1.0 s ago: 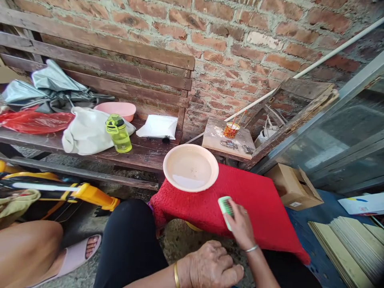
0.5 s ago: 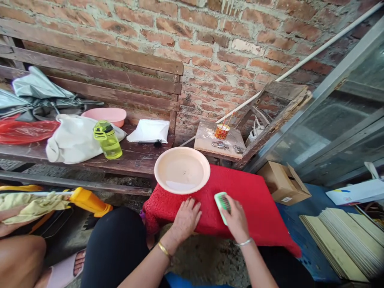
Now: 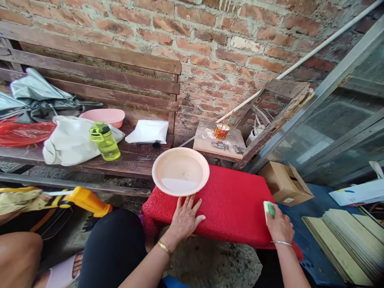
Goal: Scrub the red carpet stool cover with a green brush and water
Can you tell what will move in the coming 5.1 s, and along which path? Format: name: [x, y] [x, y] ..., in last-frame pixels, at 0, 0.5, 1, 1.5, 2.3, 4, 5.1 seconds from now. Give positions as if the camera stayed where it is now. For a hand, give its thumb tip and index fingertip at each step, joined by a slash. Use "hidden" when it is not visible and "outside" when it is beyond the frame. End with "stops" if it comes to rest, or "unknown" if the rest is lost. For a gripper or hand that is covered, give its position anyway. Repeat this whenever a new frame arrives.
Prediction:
green scrub brush: [269, 211] [211, 197] [264, 200] [263, 199] [265, 200] [234, 175] [237, 180]
left hand: [203, 215]/[201, 199] [201, 215]/[201, 199] [203, 215]/[203, 206] [187, 163]/[189, 164] [236, 151]/[234, 157] [269, 202]/[269, 217] unknown
right hand: [268, 210]/[273, 205] [215, 200]/[213, 191] [266, 203]/[269, 196] [264, 202]/[268, 195] [264, 203]/[267, 196] [233, 179]/[233, 175] [220, 167]/[217, 166]

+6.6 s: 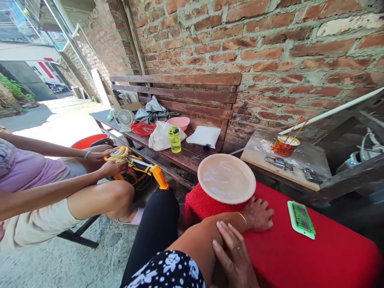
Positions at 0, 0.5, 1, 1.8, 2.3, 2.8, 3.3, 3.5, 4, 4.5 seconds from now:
green scrub brush: [302, 219] [302, 219] [298, 213] [252, 198] [274, 201] [299, 205] [263, 200] [265, 204] [288, 225] outside
left hand: [273, 221]/[269, 213] [272, 219]/[268, 212] [271, 220]/[267, 213] [247, 235]/[253, 221] [248, 236]/[254, 221] [245, 236]/[252, 221] [244, 228]/[252, 221] [244, 228]/[251, 220] stops
right hand: [212, 264]/[213, 239] [225, 243]/[225, 218] [297, 213]/[309, 211] [254, 200]/[257, 193] unknown

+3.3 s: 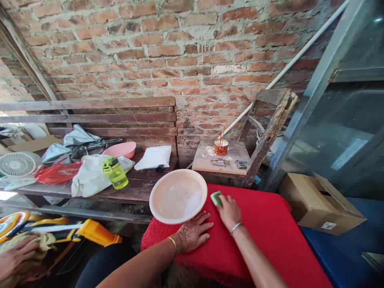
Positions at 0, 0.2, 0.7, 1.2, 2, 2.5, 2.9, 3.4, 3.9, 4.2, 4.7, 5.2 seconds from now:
green scrub brush: [217, 199] [220, 202] [237, 212] [293, 229] [275, 232] [213, 221] [204, 232] [273, 229] [192, 240] [284, 250] [198, 248] [345, 284]
left hand: [208, 237]/[214, 224] [208, 236]/[213, 224] [208, 235]/[212, 222] [207, 233]/[212, 223] [206, 236]/[211, 223] [176, 245]/[183, 237] [175, 242]/[181, 234] [175, 240]/[181, 234] [172, 238]/[180, 234] stops
right hand: [222, 203]/[221, 197] [223, 207]/[221, 200] [241, 217]/[241, 210] [288, 227]/[292, 222] [275, 234]/[276, 227] [218, 229]/[215, 220] [211, 239]/[208, 229] [269, 228]/[271, 222] [198, 248]/[193, 235] [280, 249]/[280, 242] [204, 259]/[198, 244] [340, 282]/[346, 276]

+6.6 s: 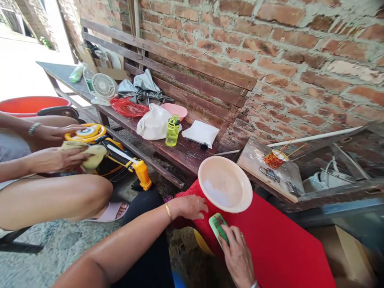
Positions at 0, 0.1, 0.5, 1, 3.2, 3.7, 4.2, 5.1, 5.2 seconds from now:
green scrub brush: [219, 228] [210, 223] [247, 231] [287, 266] outside [263, 240] [267, 245] [275, 234] [252, 219]
left hand: [203, 218]/[207, 213] [201, 211]/[203, 210] [200, 208]/[203, 208] [194, 192]/[190, 187] unknown
right hand: [221, 236]/[219, 226] [213, 229]/[210, 220] [246, 232]/[248, 226] [287, 260]/[291, 258] outside [264, 246]/[269, 246] [270, 253]/[273, 250] [288, 248]/[290, 244] [254, 225]/[256, 220]

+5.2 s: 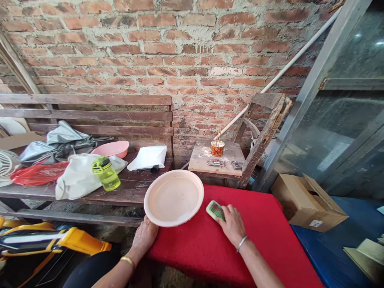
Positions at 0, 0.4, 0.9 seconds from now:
green scrub brush: [215, 212] [237, 201] [206, 194]
right hand: [218, 217]/[219, 211] [236, 204]/[240, 202] [207, 198]/[210, 193]

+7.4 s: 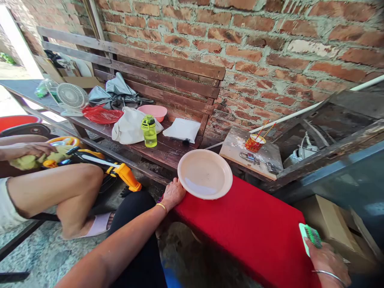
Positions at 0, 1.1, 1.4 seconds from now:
green scrub brush: [310, 238] [293, 259] [226, 235]
right hand: [311, 234]/[315, 236] [294, 262]/[298, 258] [230, 243]/[232, 233]

